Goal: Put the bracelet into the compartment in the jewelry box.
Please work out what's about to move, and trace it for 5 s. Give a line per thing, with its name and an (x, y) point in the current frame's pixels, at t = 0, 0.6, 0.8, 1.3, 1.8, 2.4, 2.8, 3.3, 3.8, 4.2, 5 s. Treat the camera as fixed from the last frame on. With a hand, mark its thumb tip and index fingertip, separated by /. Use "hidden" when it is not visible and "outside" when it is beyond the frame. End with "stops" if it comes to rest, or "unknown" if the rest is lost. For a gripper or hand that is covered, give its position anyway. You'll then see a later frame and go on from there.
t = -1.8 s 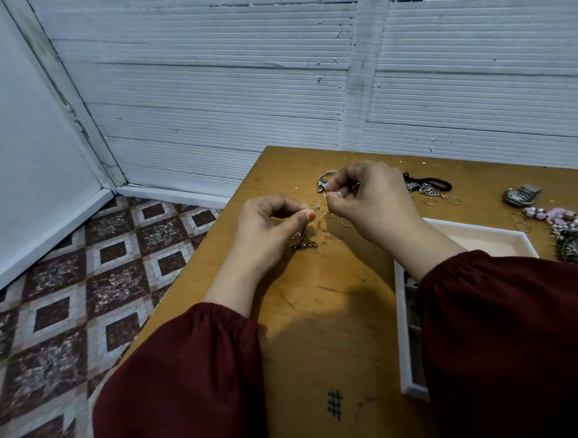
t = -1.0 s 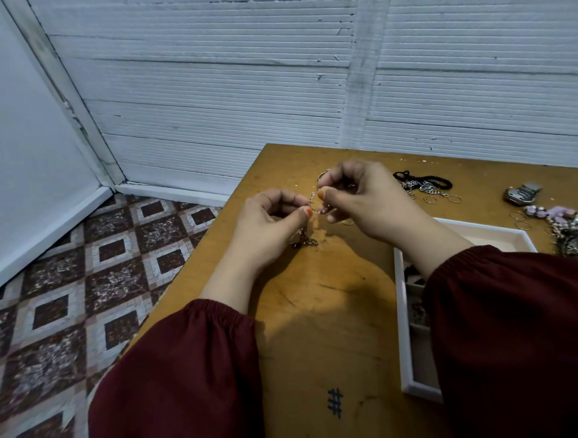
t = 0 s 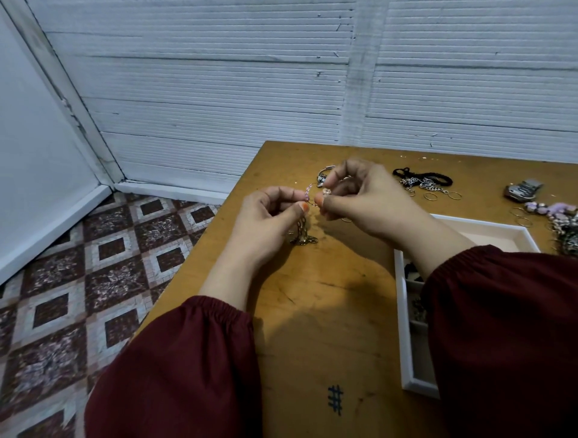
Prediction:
gold link chain: (303, 234) (301, 235) (302, 235) (301, 234) (312, 233) (309, 225) (303, 209) (305, 225) (308, 239) (309, 243) (301, 232)
beaded hoop bracelet with white flower: (316, 193) (321, 203) (321, 203) (318, 207) (328, 203) (326, 197) (325, 201) (321, 204) (324, 214) (321, 219) (321, 213)
left hand: (305, 206)/(308, 199) (309, 207)/(311, 204) (310, 206)/(311, 202) (306, 201)/(308, 200) (301, 200)/(304, 211) (309, 209)/(319, 192) (308, 201)/(306, 201) (305, 201)/(302, 205) (317, 215)/(312, 223) (314, 222)/(311, 227) (306, 204)/(312, 209)
right hand: (317, 199)/(325, 186) (319, 191)/(316, 192) (319, 189)/(316, 189) (315, 196)/(308, 194) (329, 185)/(324, 184) (324, 181)/(320, 177) (323, 185)/(319, 185) (320, 188)/(313, 188) (321, 200)/(317, 200) (319, 207)/(316, 207) (323, 208)/(313, 197)

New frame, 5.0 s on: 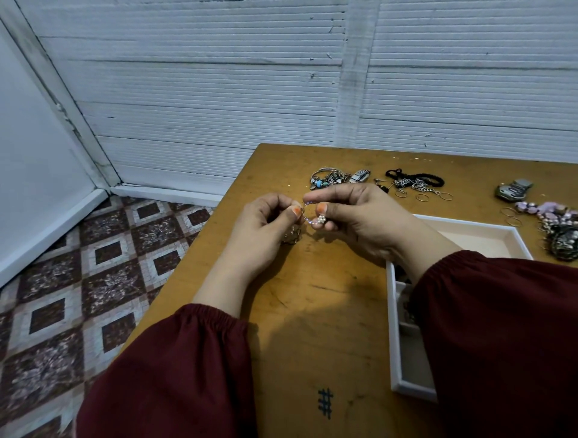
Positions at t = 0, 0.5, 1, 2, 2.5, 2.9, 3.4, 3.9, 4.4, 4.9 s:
gold link chain: (293, 235) (291, 236) (290, 239) (283, 235) (305, 241) (317, 246) (341, 244) (345, 246) (345, 240) (310, 232)
beaded hoop bracelet with white flower: (312, 216) (318, 212) (316, 208) (300, 195) (288, 192) (293, 193) (295, 201) (293, 201) (286, 197) (283, 198)
left hand: (297, 207)/(303, 212) (301, 209)/(306, 214) (307, 217)/(309, 221) (295, 199)/(294, 197) (283, 193)/(283, 191) (288, 196)/(283, 195) (287, 206)/(292, 188) (302, 204)/(305, 193) (292, 192)/(293, 192) (283, 190)/(285, 196)
right hand: (314, 211)/(303, 200) (319, 204)/(318, 194) (318, 196)/(326, 187) (296, 230)/(294, 210) (303, 216)/(305, 215) (311, 212)/(307, 212) (307, 209)/(309, 212) (307, 205)/(304, 210) (305, 208)/(305, 202) (300, 211)/(300, 206)

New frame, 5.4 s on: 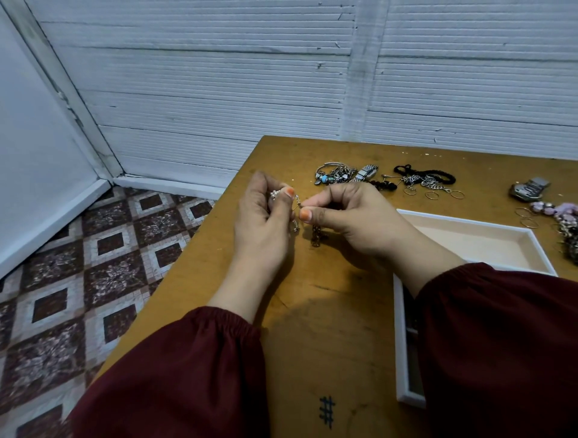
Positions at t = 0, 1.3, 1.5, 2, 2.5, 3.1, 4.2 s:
gold link chain: (315, 235) (316, 233) (313, 233) (313, 239) (312, 248) (316, 255) (311, 206)
right hand: (299, 216)/(302, 211) (306, 208)/(309, 207) (309, 212)/(311, 209) (308, 205)/(307, 212) (315, 198)/(302, 208) (316, 216)/(316, 221) (304, 211)/(326, 209)

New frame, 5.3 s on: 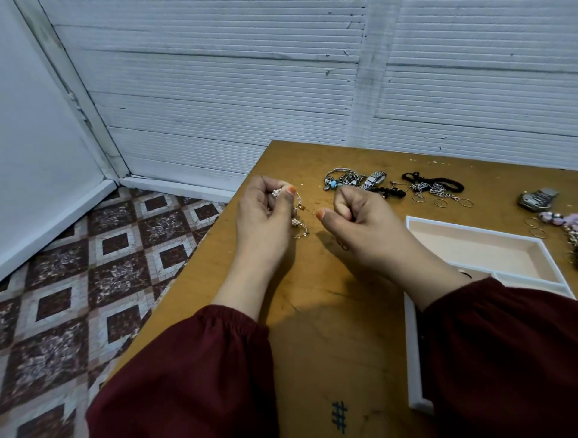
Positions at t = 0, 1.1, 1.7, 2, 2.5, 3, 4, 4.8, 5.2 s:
gold link chain: (312, 213) (329, 243) stops
beaded hoop bracelet with white flower: (284, 194) (286, 193) (299, 197) (297, 197) (306, 199) (325, 196) (326, 197) (389, 181) (511, 200)
beaded hoop bracelet with white flower: (299, 228) (300, 229) (303, 232) (304, 230) (303, 231) (301, 229) (298, 228) (347, 209) (442, 238)
left hand: (289, 186)/(288, 189) (289, 184)/(288, 189) (305, 189)/(303, 193) (301, 189)/(300, 192) (314, 197)/(312, 191) (311, 198)/(305, 183) (296, 214)/(287, 214) (343, 197)/(335, 198) (435, 224)/(422, 222)
right hand: (318, 210)/(346, 217) (346, 215)/(316, 200) (310, 229)/(303, 222) (320, 222)/(318, 214) (321, 214)/(316, 211) (331, 197)/(331, 199) (331, 197)/(332, 198) (400, 182)/(392, 179) (528, 210)/(525, 200)

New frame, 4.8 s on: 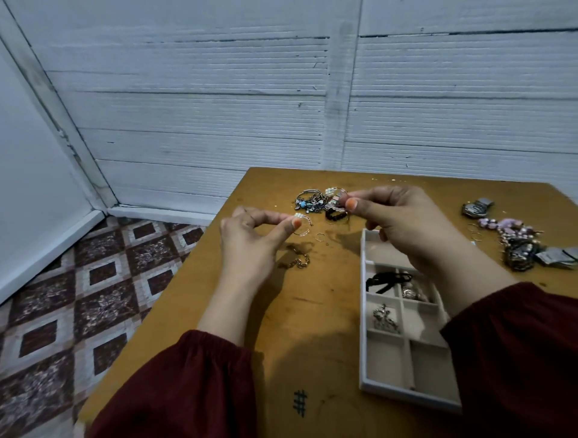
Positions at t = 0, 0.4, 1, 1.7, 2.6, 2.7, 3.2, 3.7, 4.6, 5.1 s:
beaded hoop bracelet with white flower: (337, 200) (423, 210) (487, 244) (474, 259) (451, 270) (444, 279) (431, 293) (420, 315) (417, 322) (417, 322)
beaded hoop bracelet with white flower: (302, 225) (372, 243) (440, 306) (424, 322) (419, 325) stops
left hand: (300, 215)/(293, 217) (372, 234)/(362, 232) (446, 298)/(434, 293) (435, 309)/(420, 303) (361, 274)/(360, 257) (341, 281)/(337, 256) (341, 296)/(327, 263) (344, 297)/(325, 262) (344, 297)/(325, 262) (342, 298)/(328, 269)
right hand: (345, 201)/(339, 198) (438, 218)/(433, 210) (504, 259)/(498, 247) (485, 271)/(488, 262) (467, 280)/(461, 270) (462, 283)/(458, 276) (448, 290)/(440, 289) (438, 301)/(424, 299) (426, 295)/(423, 288) (370, 278)/(362, 276)

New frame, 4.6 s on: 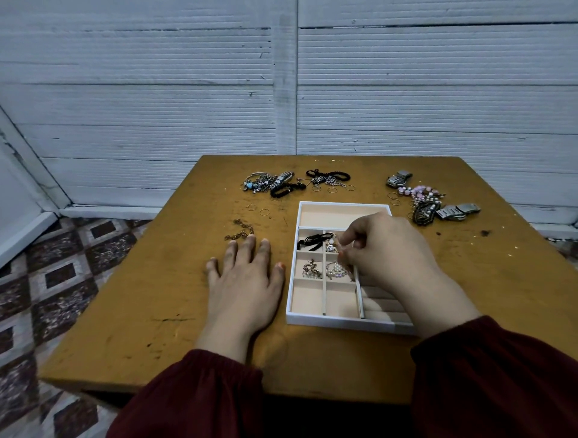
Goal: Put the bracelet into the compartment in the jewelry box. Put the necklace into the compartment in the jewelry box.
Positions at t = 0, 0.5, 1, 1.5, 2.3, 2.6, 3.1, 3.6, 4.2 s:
gold link chain: (241, 230) (241, 230) (241, 230) (237, 230) (241, 208) (262, 189) (272, 181) stops
left hand: (278, 256)/(265, 231) (277, 257)/(268, 237) (211, 212)/(221, 200) (191, 184)/(203, 181) (212, 180)/(219, 178) (242, 188)/(246, 186) (268, 201)/(269, 197) (271, 207)/(267, 204) (271, 206)/(265, 202)
right hand: (341, 247)/(340, 242) (293, 236)/(287, 235) (256, 207)/(250, 201) (244, 229)/(236, 224) (246, 193)/(247, 197) (260, 168)/(262, 172) (272, 162)/(273, 163) stops

